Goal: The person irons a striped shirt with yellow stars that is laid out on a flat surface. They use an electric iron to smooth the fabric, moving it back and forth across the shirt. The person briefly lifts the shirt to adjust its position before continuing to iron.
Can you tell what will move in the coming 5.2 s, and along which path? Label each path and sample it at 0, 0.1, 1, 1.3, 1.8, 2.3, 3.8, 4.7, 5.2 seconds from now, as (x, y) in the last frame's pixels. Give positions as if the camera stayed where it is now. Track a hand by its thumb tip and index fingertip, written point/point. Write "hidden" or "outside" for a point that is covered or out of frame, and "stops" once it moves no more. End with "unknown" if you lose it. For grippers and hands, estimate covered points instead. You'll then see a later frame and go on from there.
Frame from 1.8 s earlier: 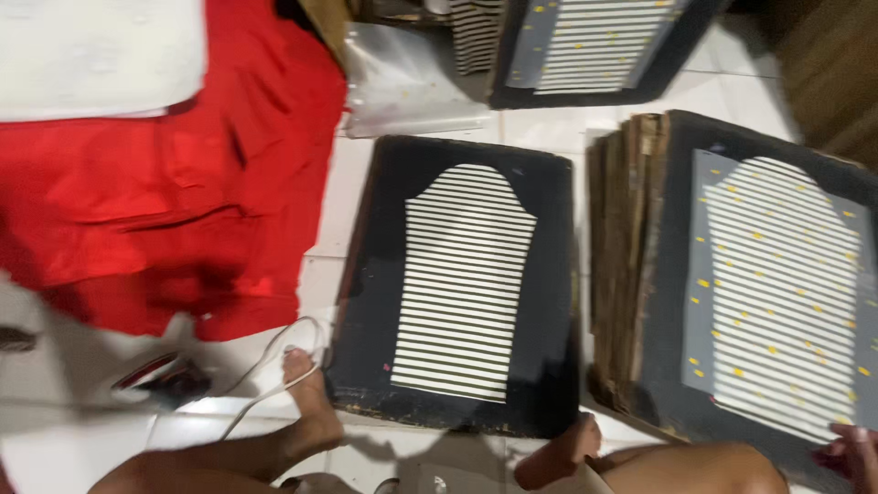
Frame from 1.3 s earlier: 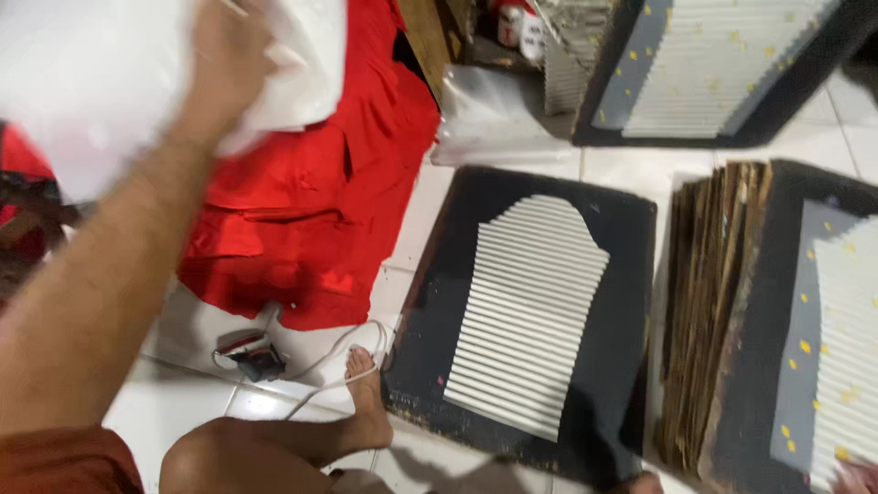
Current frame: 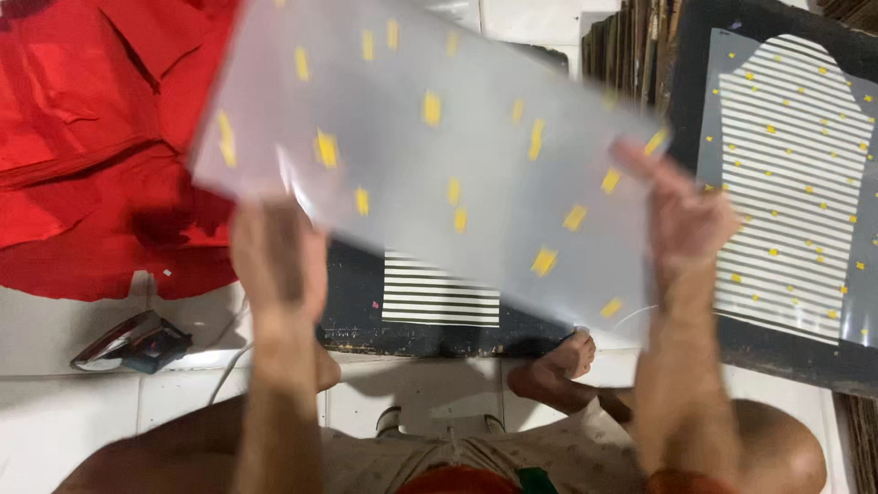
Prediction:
translucent transfer sheet with yellow stars: (436, 158) (418, 177) (450, 197) (447, 189) (447, 182) (445, 185) (447, 194) (450, 204) (447, 195)
left hand: (287, 208)/(291, 187) (325, 259)/(321, 267) (372, 298)/(347, 294) (394, 295)/(373, 275) (397, 298)/(373, 277) (401, 300)/(376, 277) (377, 311)/(347, 294) (385, 315)/(371, 295) (386, 314)/(370, 296)
right hand: (660, 190)/(625, 139) (586, 213)/(574, 174) (496, 296)/(510, 266) (497, 293)/(511, 266) (497, 292)/(511, 266) (500, 302)/(516, 276) (513, 316)/(537, 288) (499, 329)/(514, 293) (501, 330)/(514, 295)

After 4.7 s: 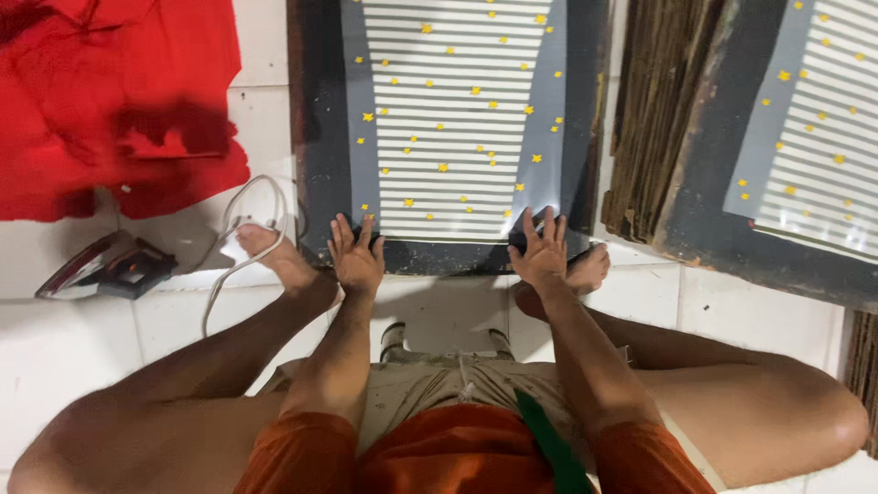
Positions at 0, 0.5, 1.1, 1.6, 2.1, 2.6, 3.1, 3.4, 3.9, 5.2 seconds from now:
translucent transfer sheet with yellow stars: (456, 103) (453, 91) (454, 81) (455, 88) (455, 83) (454, 74) (454, 74) (453, 76) (452, 73) (455, 100)
left hand: (385, 237)/(368, 216) (386, 236)/(367, 216) (392, 237)/(368, 218) (399, 236)/(366, 213) (401, 233)/(367, 211) (396, 226)/(362, 204) (397, 227)/(362, 205) (395, 227)/(362, 206) (391, 228)/(360, 207) (379, 228)/(350, 209)

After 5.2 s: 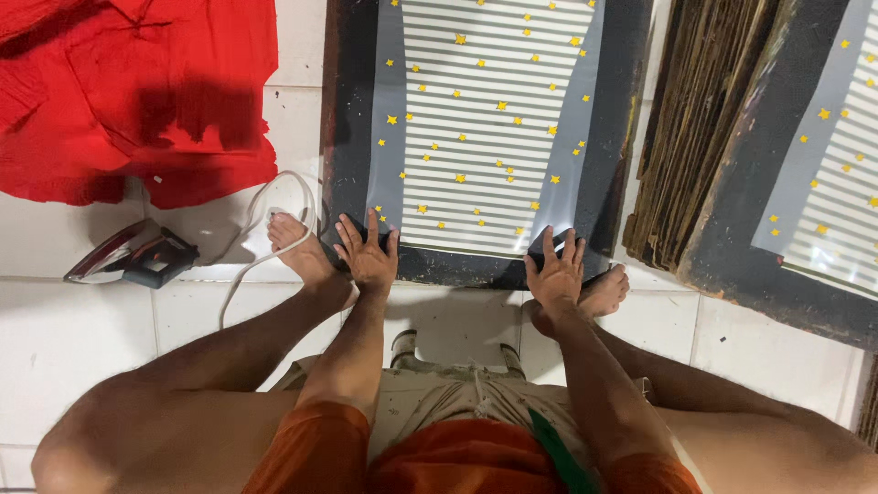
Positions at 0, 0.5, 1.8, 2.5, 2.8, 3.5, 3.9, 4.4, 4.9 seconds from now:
translucent transfer sheet with yellow stars: (483, 110) (484, 100) (483, 90) (484, 90) (482, 89) (482, 91) (482, 90) (481, 102) (482, 103)
left hand: (397, 231)/(370, 209) (404, 229)/(368, 204) (412, 222)/(383, 190) (412, 219)/(383, 188) (413, 220)/(383, 190) (412, 222)/(381, 190) (411, 224)/(382, 191) (409, 227)/(384, 193) (398, 218)/(377, 196)

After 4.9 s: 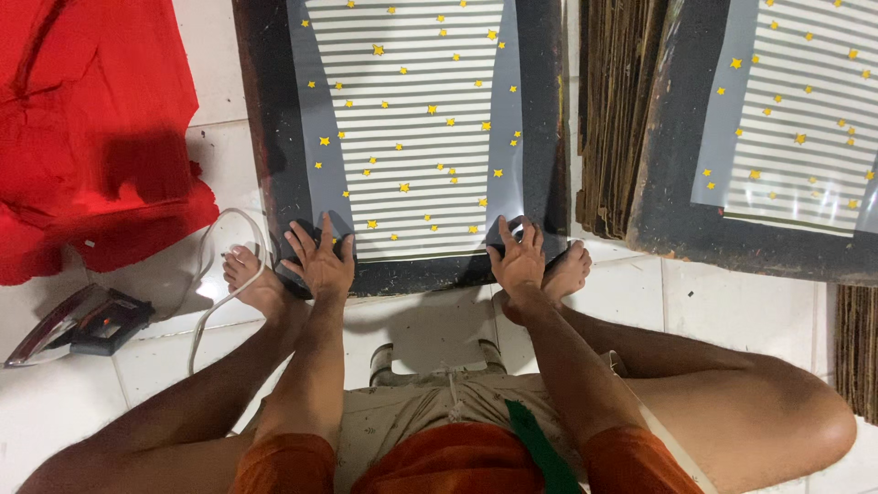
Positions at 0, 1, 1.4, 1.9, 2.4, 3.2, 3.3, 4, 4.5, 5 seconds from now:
translucent transfer sheet with yellow stars: (409, 107) (411, 125) (411, 128) (410, 112) (409, 109) (409, 108) (408, 106) (400, 112) stops
electric iron: (85, 325) (85, 325) (85, 325) (85, 325) (85, 325) (85, 325) (85, 325) (102, 325) (120, 333) (359, 220)
left hand: (348, 235)/(323, 217) (349, 240)/(329, 217) (349, 241)/(328, 218) (360, 246)/(329, 218) (359, 245)/(330, 218) (359, 242)/(327, 218) (357, 242)/(326, 217) (102, 325)/(115, 340) (147, 331)/(165, 348) (336, 287)/(355, 287)
right hand: (489, 249)/(502, 220) (485, 252)/(499, 221) (484, 252)/(499, 222) (482, 251)/(500, 220) (482, 251)/(499, 222) (495, 240)/(498, 230) (500, 235)/(499, 229) (463, 220)/(459, 208) (220, 365)/(186, 327) (406, 176)/(409, 180)

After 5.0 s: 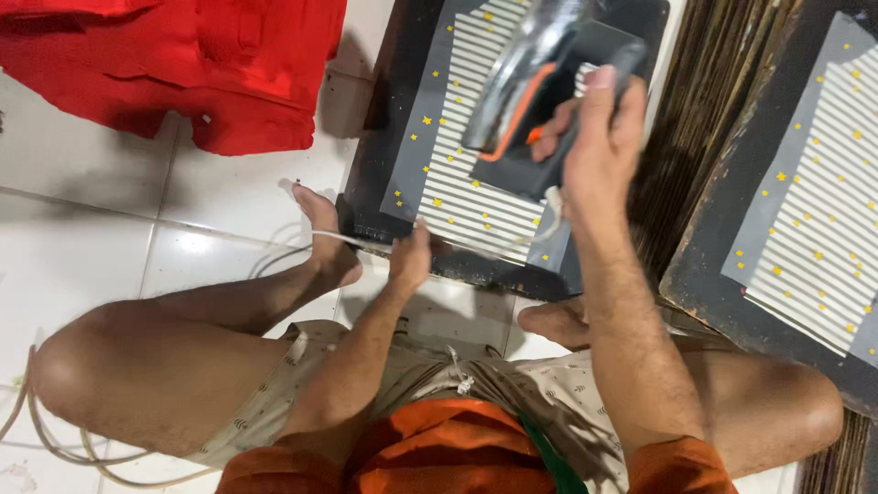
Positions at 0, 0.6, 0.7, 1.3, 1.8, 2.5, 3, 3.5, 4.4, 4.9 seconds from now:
electric iron: (549, 96) (461, 179) (451, 164) (435, 121) (433, 120) (430, 144) (434, 141) (437, 141) (453, 146) (515, 152)
left hand: (417, 217)/(419, 233) (399, 255)/(386, 249) (401, 222)/(372, 200) (399, 224)/(396, 170) (409, 209)/(398, 182) (411, 200)/(394, 168) (402, 197)/(403, 165) (409, 222)/(406, 171) (406, 224)/(415, 185) (421, 221)/(416, 182)
right hand: (599, 73)/(585, 89) (464, 168)/(481, 176) (454, 157)/(470, 165) (444, 133)/(459, 126) (442, 126)/(451, 125) (438, 151)/(448, 150) (441, 149)/(448, 148) (441, 150)/(448, 148) (442, 153)/(450, 153) (503, 158)/(512, 160)

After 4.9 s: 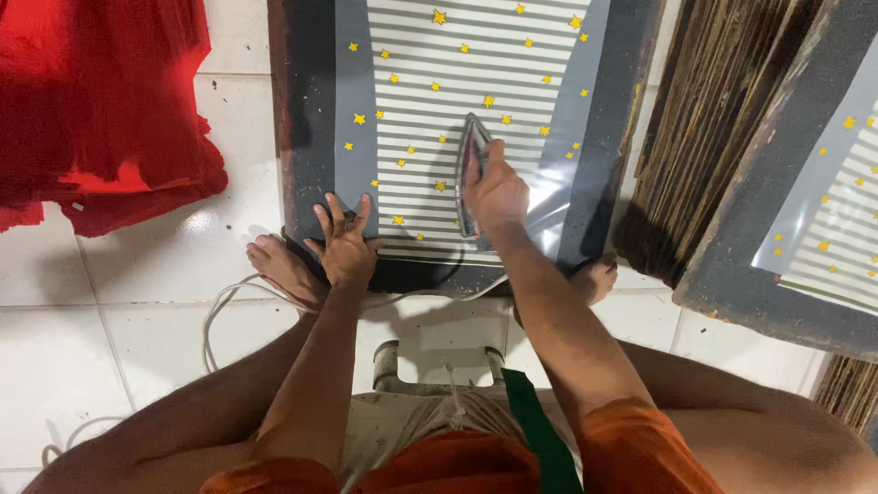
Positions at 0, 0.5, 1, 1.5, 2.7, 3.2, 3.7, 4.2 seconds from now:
electric iron: (477, 178) (425, 177) (476, 190) (505, 205) (524, 213) (504, 212) (514, 190) (535, 165)
left hand: (384, 243)/(366, 198) (382, 243)/(364, 197) (383, 243)/(365, 198) (394, 232)/(376, 195) (408, 252)/(390, 204) (409, 252)/(391, 204) stops
right hand: (467, 164)/(480, 158) (413, 164)/(425, 155) (472, 179)/(483, 170) (505, 188)/(518, 183) (515, 212)/(527, 204) (494, 210)/(511, 193) (508, 180)/(525, 174) (541, 150)/(560, 143)

